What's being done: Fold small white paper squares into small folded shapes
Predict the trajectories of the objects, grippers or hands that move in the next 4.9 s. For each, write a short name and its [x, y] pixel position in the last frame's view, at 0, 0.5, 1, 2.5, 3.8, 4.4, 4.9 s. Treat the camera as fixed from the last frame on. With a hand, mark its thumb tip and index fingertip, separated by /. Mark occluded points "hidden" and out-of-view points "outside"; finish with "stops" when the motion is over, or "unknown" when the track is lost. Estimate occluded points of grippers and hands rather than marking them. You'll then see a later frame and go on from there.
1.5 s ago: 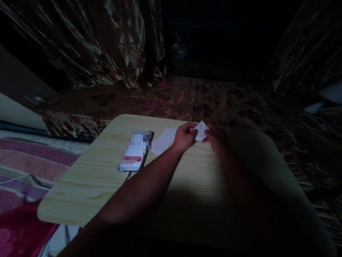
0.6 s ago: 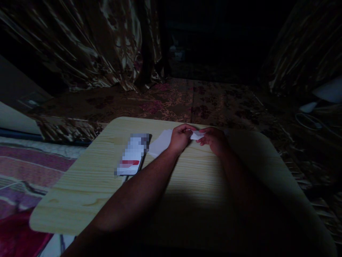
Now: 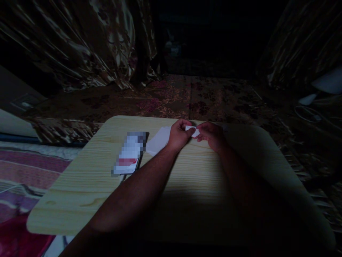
right hand: [198, 128]/[197, 127] [196, 127]/[197, 129] [196, 127]/[197, 130] [197, 129]/[198, 131] [199, 126]/[200, 133] [202, 124]/[205, 131] [205, 122]/[206, 125]

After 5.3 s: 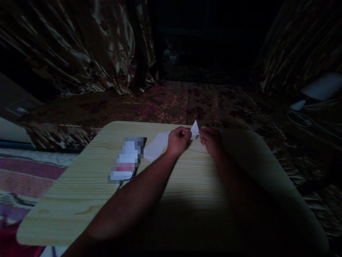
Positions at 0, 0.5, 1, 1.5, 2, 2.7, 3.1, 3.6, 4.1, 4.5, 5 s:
right hand: [199, 130]/[202, 137] [196, 134]/[198, 137] [195, 137]/[197, 138] [194, 137]/[194, 139] [193, 137]/[193, 138] [192, 138]/[193, 137] [197, 135]/[198, 129] [196, 134]/[195, 135] stops

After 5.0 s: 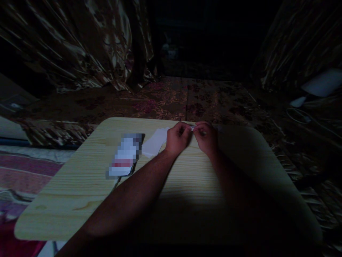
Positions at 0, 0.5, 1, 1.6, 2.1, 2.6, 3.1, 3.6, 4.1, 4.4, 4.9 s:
small folded white paper: [192, 128] [192, 130] [192, 133] [191, 133] [192, 133] [191, 134] [191, 134] [190, 133] [191, 135] stops

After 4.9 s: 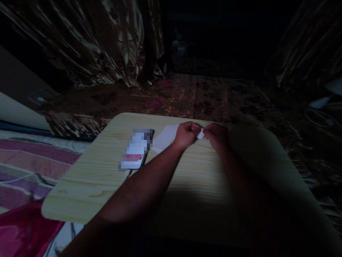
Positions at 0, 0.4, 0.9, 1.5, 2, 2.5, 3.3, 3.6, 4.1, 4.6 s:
right hand: [204, 131]/[204, 132] [203, 131]/[203, 133] [204, 130]/[205, 131] [204, 130]/[205, 132] [204, 131]/[205, 132] [205, 127]/[207, 126] [202, 129]/[204, 125] [201, 128]/[203, 126] [202, 128]/[203, 125] [203, 129]/[205, 126]

